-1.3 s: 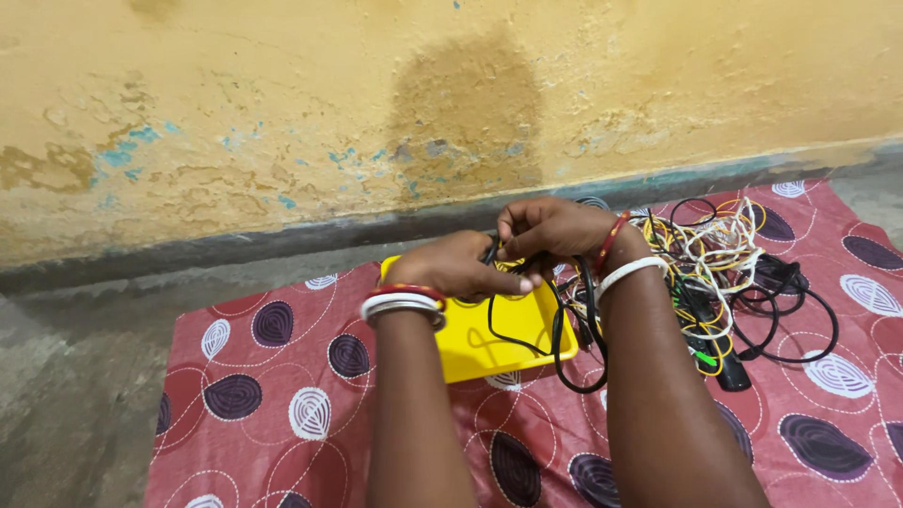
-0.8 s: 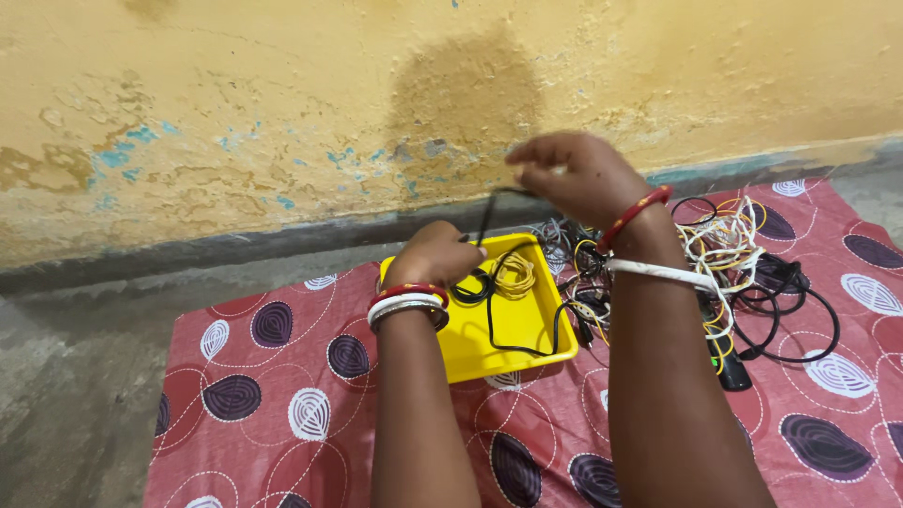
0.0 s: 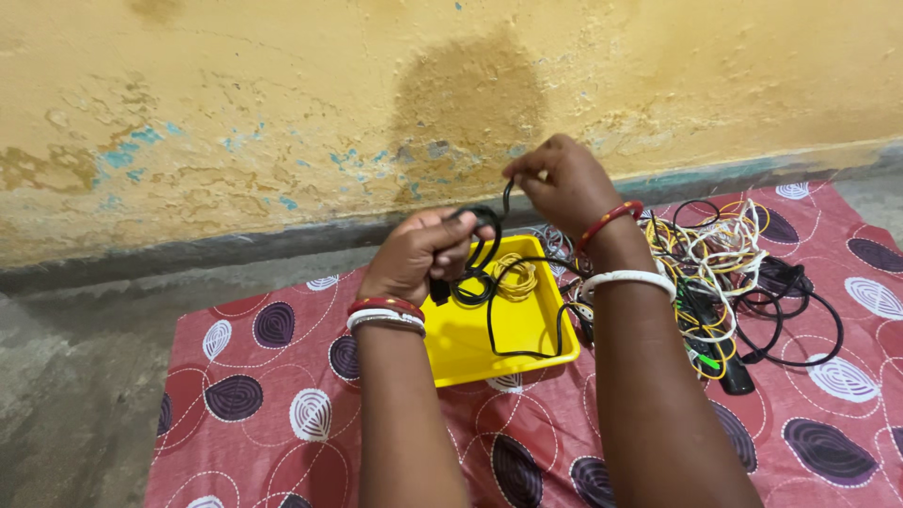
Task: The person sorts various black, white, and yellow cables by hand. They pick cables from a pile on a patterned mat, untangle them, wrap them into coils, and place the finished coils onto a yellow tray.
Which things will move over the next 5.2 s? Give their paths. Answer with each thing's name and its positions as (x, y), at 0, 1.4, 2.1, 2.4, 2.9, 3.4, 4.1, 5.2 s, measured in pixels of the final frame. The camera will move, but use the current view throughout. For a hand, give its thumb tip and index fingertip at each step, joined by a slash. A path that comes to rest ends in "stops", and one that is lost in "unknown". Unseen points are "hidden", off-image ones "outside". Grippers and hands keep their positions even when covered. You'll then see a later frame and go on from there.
thick black HDMI cable: (485, 247) (470, 216) (475, 227) (479, 220) (484, 223) (477, 212) (423, 218) (418, 204)
left hand: (473, 224)/(484, 242) (436, 172)/(455, 194) (444, 167)/(476, 187) (449, 183)/(465, 190) (434, 164)/(475, 173) (429, 157)/(450, 176) (335, 174)/(348, 172) (336, 165)/(357, 155)
right hand: (521, 180)/(510, 174) (520, 155)/(512, 172) (495, 188)/(490, 210) (502, 177)/(495, 198) (492, 173)/(470, 191) (498, 180)/(477, 187) (466, 256)/(448, 241) (489, 245)/(475, 240)

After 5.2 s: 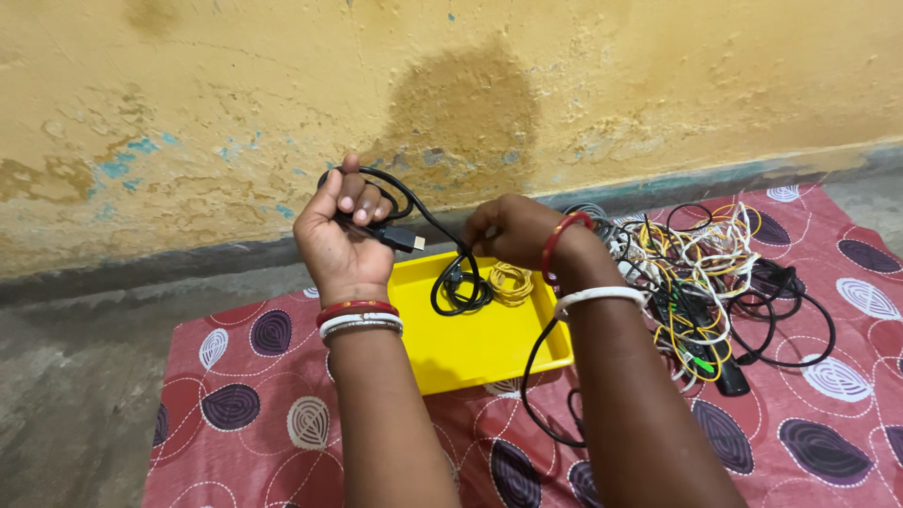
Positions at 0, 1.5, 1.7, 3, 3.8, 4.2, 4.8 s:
thick black HDMI cable: (412, 209) (417, 204) (411, 207) (498, 269) (490, 263) (466, 255) (437, 234)
left hand: (329, 171)/(350, 161) (363, 184)/(374, 188) (348, 190)/(357, 193) (488, 221)/(495, 250) (500, 233)/(510, 262) (458, 218)/(474, 244) (410, 190)/(427, 211)
right hand: (483, 249)/(469, 244) (536, 138)/(543, 124) (531, 151)/(533, 130) (519, 191)/(515, 193) (516, 200)/(514, 192) (494, 233)/(486, 226) (454, 269)/(453, 260)

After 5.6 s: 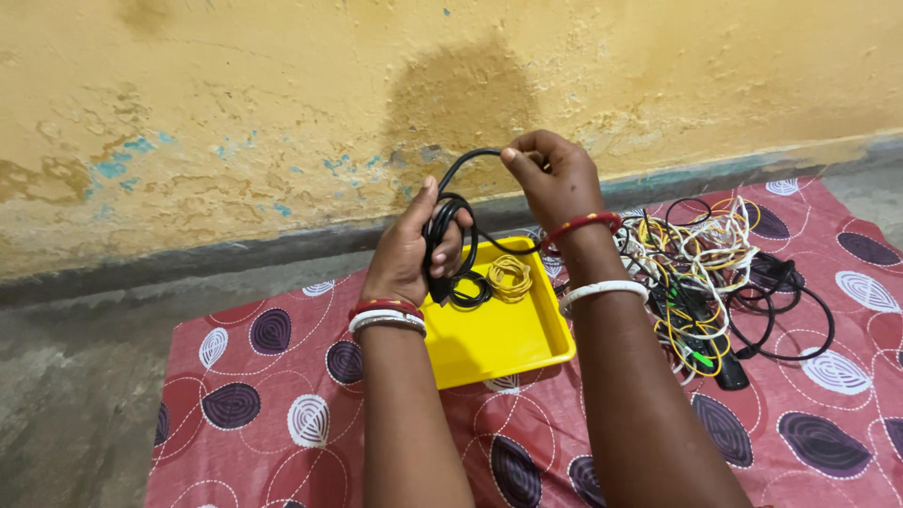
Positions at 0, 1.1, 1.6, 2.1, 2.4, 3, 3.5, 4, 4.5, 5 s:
thick black HDMI cable: (454, 226) (392, 142) (404, 158) (508, 156) (490, 150) (411, 202) (418, 270) (458, 244) (461, 228) (464, 220)
left hand: (424, 177)/(464, 224) (254, 142)/(332, 155) (293, 125)/(349, 148) (440, 105)/(490, 147) (428, 121)/(474, 160) (345, 154)/(385, 179) (410, 186)/(409, 226) (450, 186)/(475, 234) (419, 175)/(452, 216) (434, 157)/(464, 182)
right hand: (506, 155)/(509, 160) (482, 174)/(473, 172) (469, 185)/(461, 183) (477, 183)/(469, 183) (561, 122)/(544, 116) (503, 221)/(504, 215) (469, 285)/(466, 277) (465, 206)/(469, 200) (462, 175)/(454, 202) (479, 172)/(467, 196)

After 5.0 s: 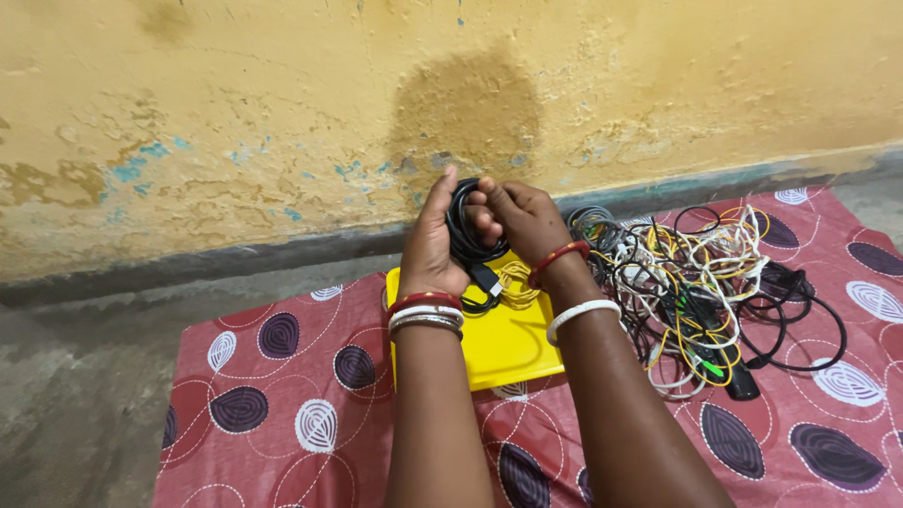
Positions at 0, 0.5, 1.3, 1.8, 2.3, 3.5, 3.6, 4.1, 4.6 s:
thick black HDMI cable: (471, 230) (471, 251) (480, 233) (414, 219) (401, 220) (469, 258) (470, 256) (459, 248) (457, 241)
left hand: (442, 168)/(471, 193) (448, 199)/(464, 211) (434, 175)/(461, 206) (349, 174)/(381, 203) (340, 180)/(367, 198) (465, 199)/(493, 212) (457, 189)/(479, 216) (442, 193)/(456, 225) (432, 186)/(441, 217)
right hand: (486, 183)/(474, 206) (472, 202)/(479, 218) (497, 170)/(483, 215) (481, 217)/(491, 251) (482, 226)/(497, 228) (473, 238)/(469, 228) (471, 238)/(478, 221) (477, 229)/(487, 222) (463, 260)/(477, 238)

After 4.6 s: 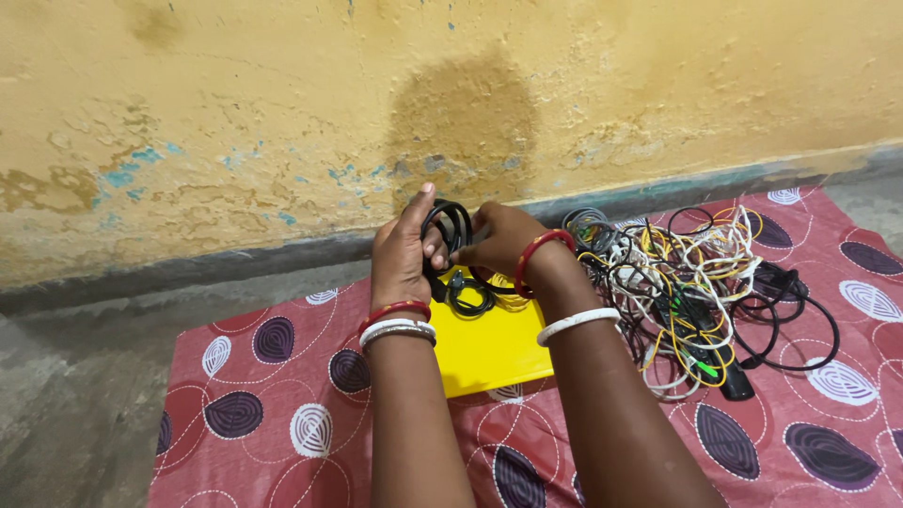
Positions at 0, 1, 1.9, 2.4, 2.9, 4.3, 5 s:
thick black HDMI cable: (451, 240) (484, 238) (467, 243) (463, 237) (485, 238) (479, 247) (445, 229)
left hand: (426, 184)/(435, 216) (471, 193)/(482, 228) (461, 199)/(456, 232) (434, 192)/(439, 225) (451, 198)/(463, 232) (492, 222)/(470, 248) (437, 195)/(437, 226)
right hand: (458, 259)/(472, 236) (522, 200)/(517, 194) (520, 244)/(524, 246) (522, 168)/(522, 167) (536, 148)/(556, 159) (506, 266)/(510, 271) (485, 289)/(504, 298)

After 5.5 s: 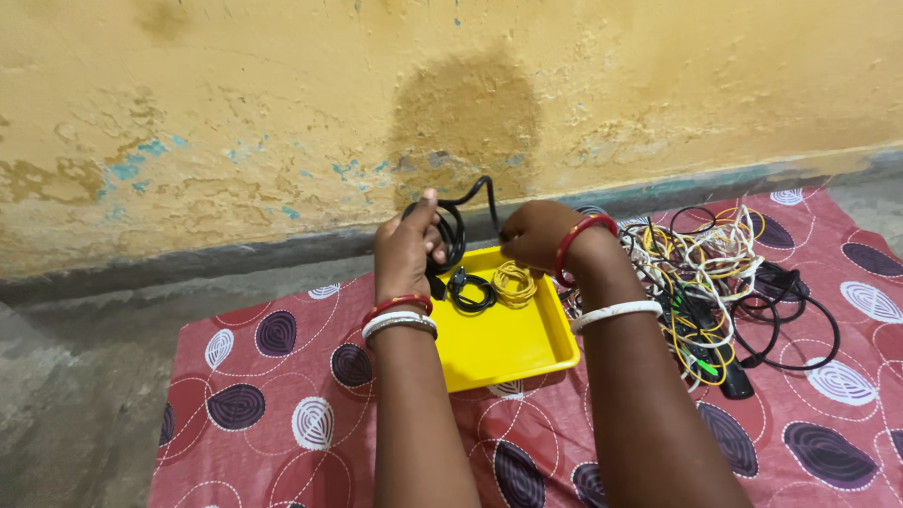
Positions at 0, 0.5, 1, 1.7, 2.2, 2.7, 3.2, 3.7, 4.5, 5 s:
thick black HDMI cable: (449, 230) (470, 236) (469, 234) (480, 235) (477, 235) (475, 218) (464, 218) (436, 219) (430, 200) (440, 206)
left hand: (425, 191)/(428, 218) (456, 196)/(456, 228) (432, 185)/(445, 220) (472, 189)/(470, 224) (465, 193)/(467, 226) (469, 183)/(481, 196) (428, 179)/(448, 206) (381, 181)/(413, 210) (371, 185)/(402, 191) (394, 176)/(412, 194)
right hand: (503, 254)/(512, 259) (506, 230)/(515, 152) (491, 208)/(490, 184) (507, 158)/(531, 158) (496, 184)/(506, 216) (497, 177)/(501, 202) (472, 218)/(472, 211) (478, 244)/(454, 206) (476, 228)/(465, 216) (460, 247)/(470, 241)

